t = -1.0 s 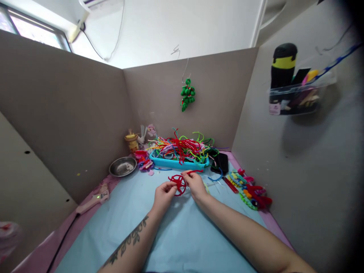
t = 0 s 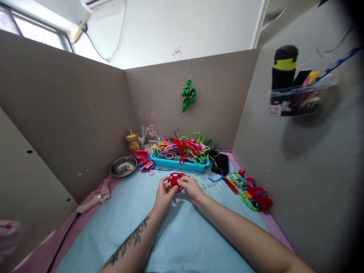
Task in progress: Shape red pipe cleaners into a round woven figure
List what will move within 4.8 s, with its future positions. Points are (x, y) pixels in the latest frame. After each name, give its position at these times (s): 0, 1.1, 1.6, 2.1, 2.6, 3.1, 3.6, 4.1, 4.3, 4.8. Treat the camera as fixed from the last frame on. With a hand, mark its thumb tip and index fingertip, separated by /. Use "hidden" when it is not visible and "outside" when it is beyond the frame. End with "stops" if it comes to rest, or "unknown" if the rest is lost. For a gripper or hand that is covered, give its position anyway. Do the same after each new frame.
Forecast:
left hand: (178, 187)/(171, 179) (172, 185)/(168, 180) (177, 188)/(177, 189) (176, 187)/(176, 187) (171, 183)/(172, 182) (165, 179)/(169, 179) (164, 179)/(168, 181) (164, 178)/(168, 178) (168, 181)/(166, 179) (175, 187)/(175, 180)
right hand: (177, 181)/(179, 185) (180, 178)/(183, 182) (179, 178)/(182, 181) (181, 176)/(183, 177) (182, 175)/(184, 176) (181, 177)/(184, 179) (178, 183)/(181, 186) (177, 181)/(180, 185) stops

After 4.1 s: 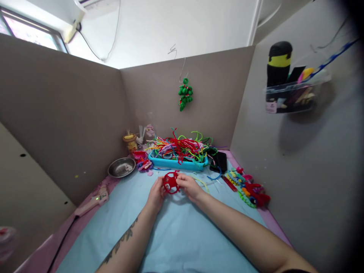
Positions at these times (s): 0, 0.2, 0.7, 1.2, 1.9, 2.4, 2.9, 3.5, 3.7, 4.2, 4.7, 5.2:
red woven pipe cleaner figure: (171, 183) (175, 180) (173, 183) (172, 182) (169, 180) (168, 180) (173, 184) (165, 177) (168, 178) (174, 183) stops
left hand: (163, 177)/(167, 178) (167, 181)/(165, 178) (173, 186)/(173, 179) (171, 184)/(168, 178) (165, 181)/(163, 177) (165, 180)/(163, 177) (169, 184)/(168, 179) (163, 179)/(159, 176) (165, 180)/(162, 177) (172, 186)/(170, 182) stops
right hand: (176, 181)/(178, 184) (177, 178)/(178, 182) (176, 179)/(177, 183) (178, 178)/(178, 179) (175, 179)/(175, 182) (171, 182)/(172, 183) (175, 187)/(174, 186) (180, 178)/(180, 181) (186, 176)/(185, 174) (185, 179)/(182, 180) (180, 180)/(181, 181) (178, 180)/(181, 180)

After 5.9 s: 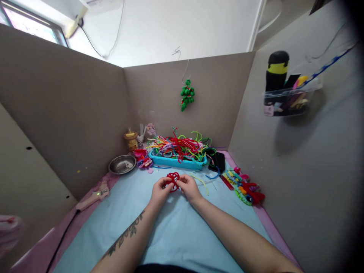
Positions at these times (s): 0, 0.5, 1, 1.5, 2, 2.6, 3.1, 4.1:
right hand: (176, 180)/(178, 181) (173, 189)/(179, 168) (173, 190)/(174, 172) (175, 186)/(174, 181) (175, 190)/(168, 189) (177, 185)/(173, 184) (177, 182)/(175, 181) (175, 182)/(177, 186)

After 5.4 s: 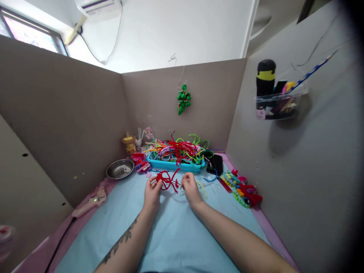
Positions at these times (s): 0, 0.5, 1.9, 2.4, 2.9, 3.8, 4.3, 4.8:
red woven pipe cleaner figure: (167, 181) (171, 183) (172, 190) (172, 185) stops
left hand: (163, 181)/(158, 178) (171, 186)/(166, 182) (171, 186)/(170, 183) (167, 184)/(166, 180) (171, 188)/(166, 179) (168, 184)/(167, 180) (170, 186)/(169, 183) (172, 188)/(173, 185)
right hand: (184, 178)/(183, 179) (174, 187)/(173, 185) (177, 183)/(174, 182) (178, 180)/(177, 185) (177, 181)/(175, 186) (179, 183)/(176, 180) (182, 182)/(178, 184) (181, 180)/(180, 182)

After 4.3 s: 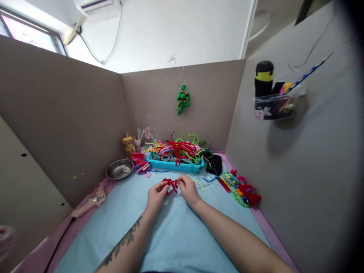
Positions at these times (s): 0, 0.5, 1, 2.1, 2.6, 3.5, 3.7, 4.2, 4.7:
right hand: (181, 182)/(178, 184) (180, 180)/(179, 182) (178, 184)/(176, 185) (169, 195)/(163, 187) (170, 192)/(166, 191) (167, 202)/(164, 205) (166, 203)/(164, 198) (175, 184)/(173, 186) (175, 184)/(174, 187)

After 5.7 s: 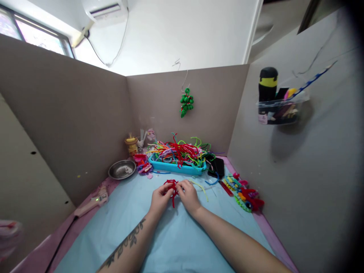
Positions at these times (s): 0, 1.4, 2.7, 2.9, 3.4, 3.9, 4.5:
right hand: (177, 185)/(176, 188) (180, 183)/(177, 186) (174, 191)/(171, 192) (179, 184)/(178, 180) (178, 186)/(175, 185) (179, 184)/(178, 188) (179, 184)/(181, 187)

